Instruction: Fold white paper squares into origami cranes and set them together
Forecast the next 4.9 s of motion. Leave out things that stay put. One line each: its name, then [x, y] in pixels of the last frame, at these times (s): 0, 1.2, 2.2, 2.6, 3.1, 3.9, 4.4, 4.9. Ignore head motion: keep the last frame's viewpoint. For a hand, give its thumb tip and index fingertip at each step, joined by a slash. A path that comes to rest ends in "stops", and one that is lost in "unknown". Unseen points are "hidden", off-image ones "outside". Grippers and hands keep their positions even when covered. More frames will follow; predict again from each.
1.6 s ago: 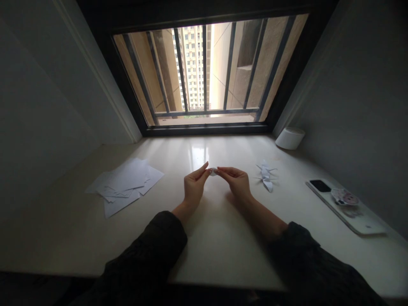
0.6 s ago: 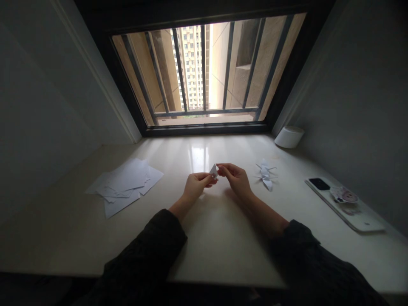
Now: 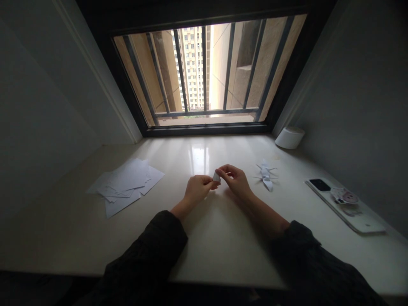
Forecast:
white paper origami crane: [217, 177] [215, 171] [214, 169] [213, 169] [213, 167] [214, 169] stops
left hand: [219, 182]/[219, 185] [218, 176]/[218, 178] [217, 173]/[217, 175] [216, 173]/[217, 174] [216, 171]/[217, 171] [219, 174]/[219, 174] [218, 174]/[219, 175] [217, 174]/[218, 178]

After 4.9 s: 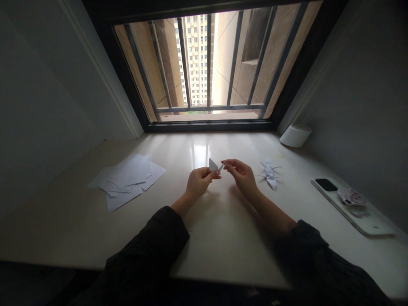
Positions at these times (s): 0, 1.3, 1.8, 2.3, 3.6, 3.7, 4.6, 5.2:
left hand: [219, 171]/[220, 174] [216, 169]/[218, 173] [212, 169]/[211, 171] [212, 171]/[211, 172] [213, 173]/[214, 175] [213, 173]/[214, 175] [214, 172]/[215, 175] [218, 174]/[218, 177]

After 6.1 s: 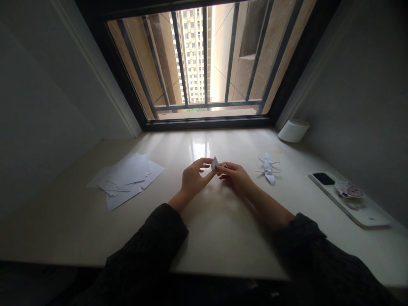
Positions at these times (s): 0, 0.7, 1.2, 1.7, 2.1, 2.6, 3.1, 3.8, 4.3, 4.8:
left hand: [220, 171]/[216, 163] [212, 163]/[212, 162] [212, 164]/[213, 165] [208, 162]/[209, 163] [209, 162]/[209, 161] [210, 164]/[210, 163] [209, 164]/[209, 161] [211, 164]/[211, 162] stops

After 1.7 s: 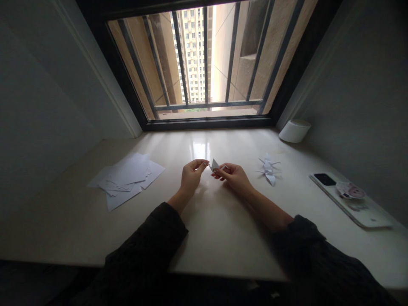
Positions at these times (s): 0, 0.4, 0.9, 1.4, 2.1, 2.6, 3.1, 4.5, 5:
left hand: [208, 162]/[209, 163] [209, 162]/[209, 161] [210, 165]/[210, 163] [209, 164]/[208, 162] [211, 164]/[211, 162] [212, 165]/[213, 163] [213, 165]/[214, 165] [209, 165]/[211, 160] [219, 171]/[217, 165]

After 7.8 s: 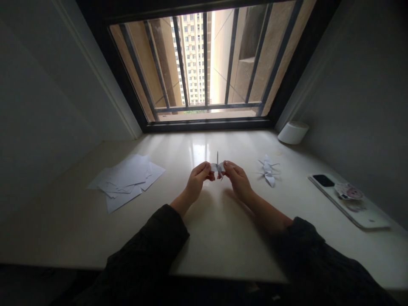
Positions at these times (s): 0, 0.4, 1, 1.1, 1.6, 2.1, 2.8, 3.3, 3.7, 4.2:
left hand: [212, 164]/[212, 174] [210, 164]/[212, 173] [217, 167]/[215, 176] [217, 166]/[214, 177] [213, 163]/[215, 175] [212, 164]/[214, 176] [209, 162]/[210, 176] [212, 164]/[213, 166] [216, 166]/[217, 167] [218, 168]/[219, 170]
right hand: [225, 163]/[222, 174] [225, 163]/[222, 174] [219, 168]/[219, 177] [220, 166]/[221, 176] [222, 164]/[221, 176] [222, 163]/[219, 175] [222, 169]/[217, 157] [223, 167]/[215, 160] [224, 168]/[215, 161] [225, 168]/[217, 166]

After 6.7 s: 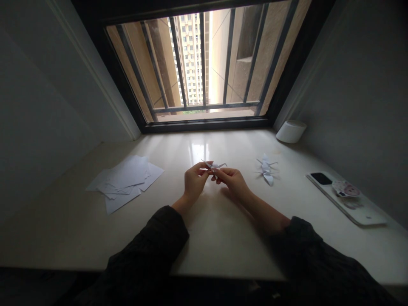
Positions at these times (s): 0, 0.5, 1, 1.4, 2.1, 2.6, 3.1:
white paper origami crane: [214, 167] [214, 167] [213, 167] [208, 164] [212, 167] [261, 147] [257, 151]
left hand: [212, 170]/[212, 163] [208, 171]/[211, 163] [207, 172]/[211, 163] [206, 166]/[206, 158] [209, 168]/[208, 160] [216, 172]/[216, 168] [217, 174]/[218, 171]
right hand: [213, 171]/[213, 179] [211, 178]/[212, 178] [211, 178]/[209, 177] [213, 177]/[211, 173] [222, 165]/[221, 164] [270, 145]/[272, 145] [267, 148]/[268, 149]

